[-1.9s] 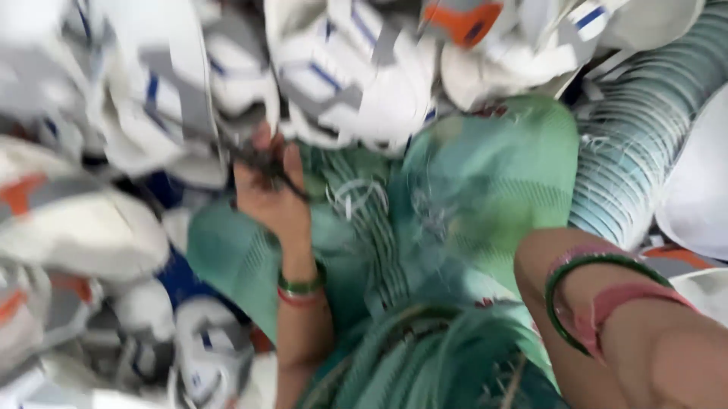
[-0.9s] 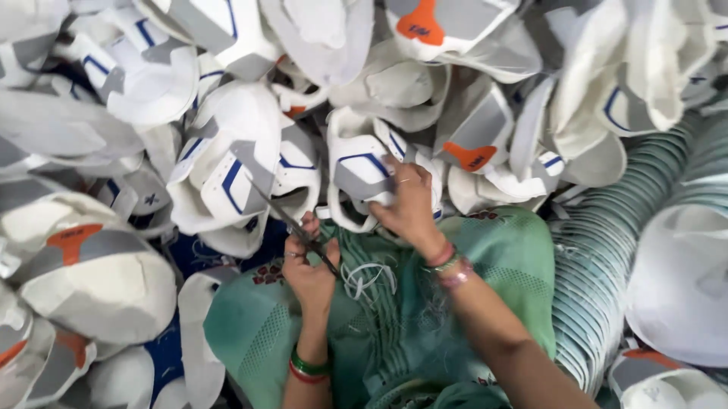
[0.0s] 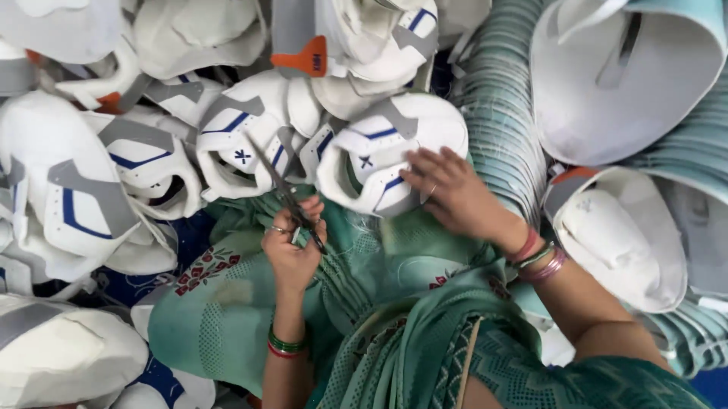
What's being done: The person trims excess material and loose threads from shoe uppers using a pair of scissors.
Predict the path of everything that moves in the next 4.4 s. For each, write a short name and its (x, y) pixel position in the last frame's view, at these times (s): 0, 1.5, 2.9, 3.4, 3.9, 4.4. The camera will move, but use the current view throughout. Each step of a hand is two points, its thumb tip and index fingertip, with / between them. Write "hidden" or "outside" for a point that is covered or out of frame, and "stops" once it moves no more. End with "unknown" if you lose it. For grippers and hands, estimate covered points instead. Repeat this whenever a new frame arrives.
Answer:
large metal scissors: (290, 202) (409, 225) (407, 205) (339, 233) (340, 197) (334, 175)
white and grey shoe upper with orange heel: (392, 153) (399, 153) (391, 179) (385, 174) (441, 157) (426, 142)
left hand: (323, 223)/(311, 209) (408, 275)/(420, 266) (434, 259)/(439, 245) (393, 259)/(383, 240) (389, 215)/(365, 203) (366, 196)/(351, 196)
right hand: (438, 194)/(411, 168) (436, 144)/(438, 137) (509, 94)/(541, 65) (373, 210)/(374, 198) (483, 113)/(473, 107) (433, 140)/(429, 130)

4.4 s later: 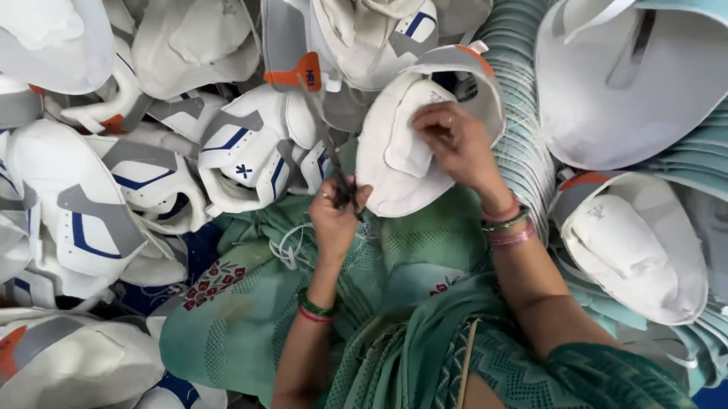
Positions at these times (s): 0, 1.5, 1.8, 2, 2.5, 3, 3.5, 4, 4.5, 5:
large metal scissors: (334, 168) (348, 179) (307, 162) (330, 152) (164, 233) (170, 281) (263, 260) (276, 271) (292, 238) (354, 264)
white and grey shoe upper with orange heel: (427, 131) (421, 131) (384, 157) (397, 163) (334, 178) (315, 176) (338, 161) (330, 127) (325, 138) (370, 126)
left hand: (367, 189)/(352, 188) (309, 201)/(309, 181) (341, 177)/(320, 155) (352, 151)/(333, 146) (269, 211)/(247, 217) (271, 261)/(248, 262) (317, 253)/(294, 251) (329, 280)/(310, 264) (367, 239)/(339, 223) (395, 300)/(382, 274)
right hand: (432, 129)/(427, 119) (416, 135)/(419, 137) (399, 157)/(397, 152) (428, 219)/(424, 216) (392, 183)/(395, 152) (392, 173)/(352, 152) (416, 136)/(347, 146) (394, 178)/(370, 120) (380, 196)/(367, 146) (431, 167)/(422, 115)

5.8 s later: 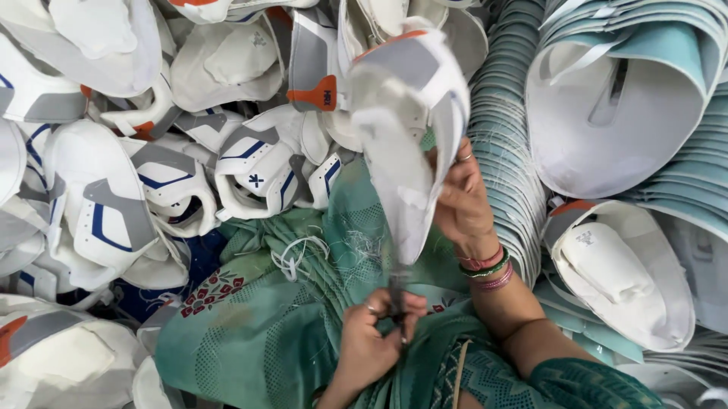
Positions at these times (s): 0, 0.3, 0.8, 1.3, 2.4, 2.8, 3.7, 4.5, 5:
large metal scissors: (396, 290) (375, 284) (345, 272) (309, 254) (232, 276) (205, 253) (176, 295) (202, 244) (175, 238)
white and grey shoe upper with orange heel: (407, 136) (421, 154) (452, 131) (454, 114) (331, 183) (251, 322) (263, 264) (286, 224) (285, 233)
left hand: (407, 316)/(410, 303) (398, 325)/(394, 299) (360, 301)/(359, 275) (291, 282)/(277, 267) (281, 289)/(274, 277) (254, 324)/(268, 271) (261, 305)/(244, 295) (260, 255)/(260, 256) (242, 251)/(238, 249)
right hand: (443, 190)/(447, 149) (479, 171)/(452, 132) (475, 148)/(438, 130) (473, 178)/(444, 164) (415, 237)/(405, 233) (360, 290)/(355, 269) (349, 228)/(333, 188) (364, 172)/(343, 171) (358, 200)/(340, 203)

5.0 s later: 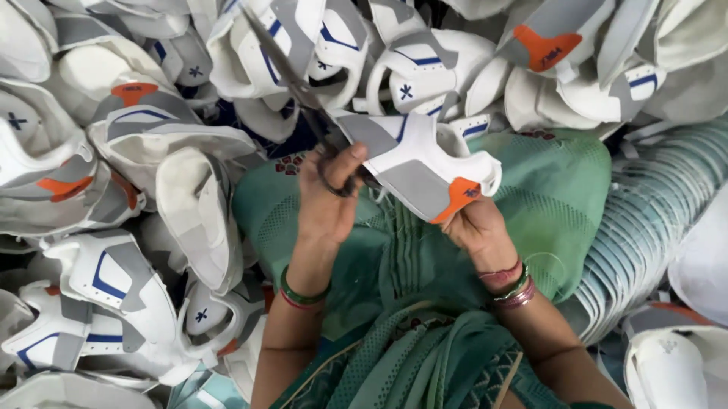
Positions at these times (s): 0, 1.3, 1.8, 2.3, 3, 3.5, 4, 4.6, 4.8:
large metal scissors: (309, 105) (435, 225) (337, 178) (68, 213) (278, 69) (367, 124) (371, 160) (381, 185) (392, 180)
white and grey shoe upper with orange heel: (419, 165) (450, 109) (437, 170) outside outside outside hidden hidden hidden
white and grey shoe upper with blue stripes: (264, 45) (264, 45) (264, 45) (264, 45) (264, 45) (364, 66) (467, 105) (511, 155) (518, 168)
left hand: (357, 155)/(351, 150) (422, 281)/(429, 266) (379, 211)/(356, 180) (44, 213)/(34, 192) (294, 97)/(260, 92) (385, 162)/(372, 151) (376, 192)/(380, 183) (382, 226)/(384, 210) (390, 224)/(399, 211)
right hand: (459, 175)/(439, 167) (496, 188)/(505, 156) (506, 187)/(499, 163) (484, 172)/(474, 162) (331, 137)/(328, 115) (406, 102)/(403, 88) (510, 155)/(510, 135) (564, 198)/(567, 181) (583, 205)/(585, 186)

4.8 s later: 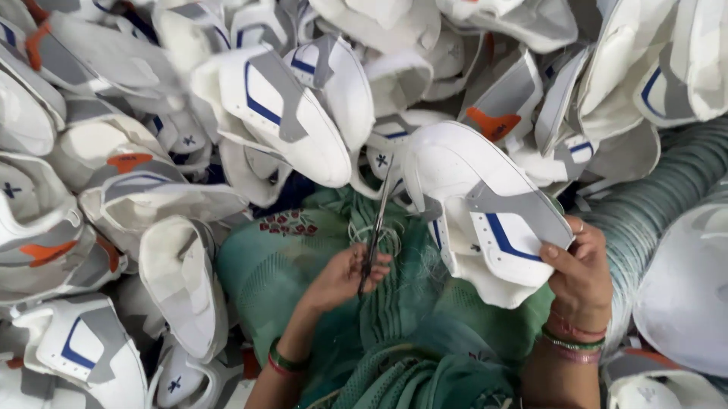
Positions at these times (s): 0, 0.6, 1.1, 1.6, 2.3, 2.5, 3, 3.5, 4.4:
large metal scissors: (377, 227) (379, 231) (469, 231) (444, 244) (427, 222) (424, 225) (431, 241) (433, 243) (435, 235)
white and grey shoe upper with blue stripes: (483, 214) (488, 213) (533, 302) (518, 231) (516, 226) (522, 219) (531, 213) (518, 209) (506, 212)
left hand: (376, 270)/(384, 257) (378, 270)/(384, 266) (466, 282)/(452, 233) (465, 271)/(457, 271) (419, 256)/(411, 229) (400, 250)/(399, 228) (394, 247)/(405, 222) (394, 246)/(405, 227) (399, 242)/(409, 218)
right hand: (545, 245)/(545, 229) (555, 246)/(553, 235) (572, 309)/(567, 281) (529, 253)/(557, 230) (511, 255)/(503, 237) (511, 252)/(513, 241) (528, 261)/(531, 246) (532, 247)/(534, 240) (600, 244)/(618, 238)

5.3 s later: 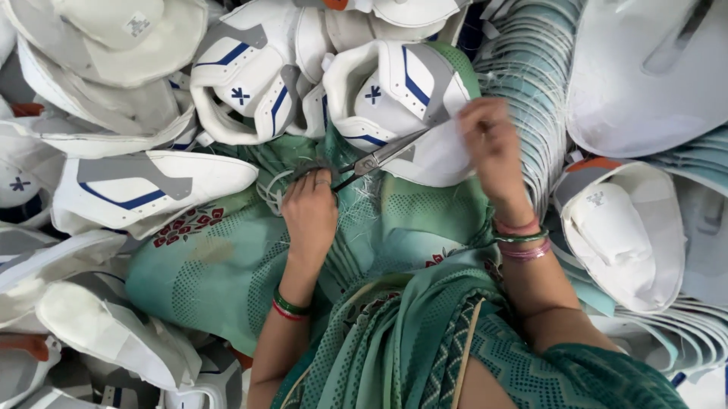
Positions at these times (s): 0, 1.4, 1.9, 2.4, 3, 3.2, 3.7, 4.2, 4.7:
large metal scissors: (366, 165) hidden hidden (342, 188) (342, 180) stops
white and grey shoe upper with blue stripes: (400, 111) (400, 111) (400, 111) (364, 135) (382, 105) (378, 102) (370, 103) stops

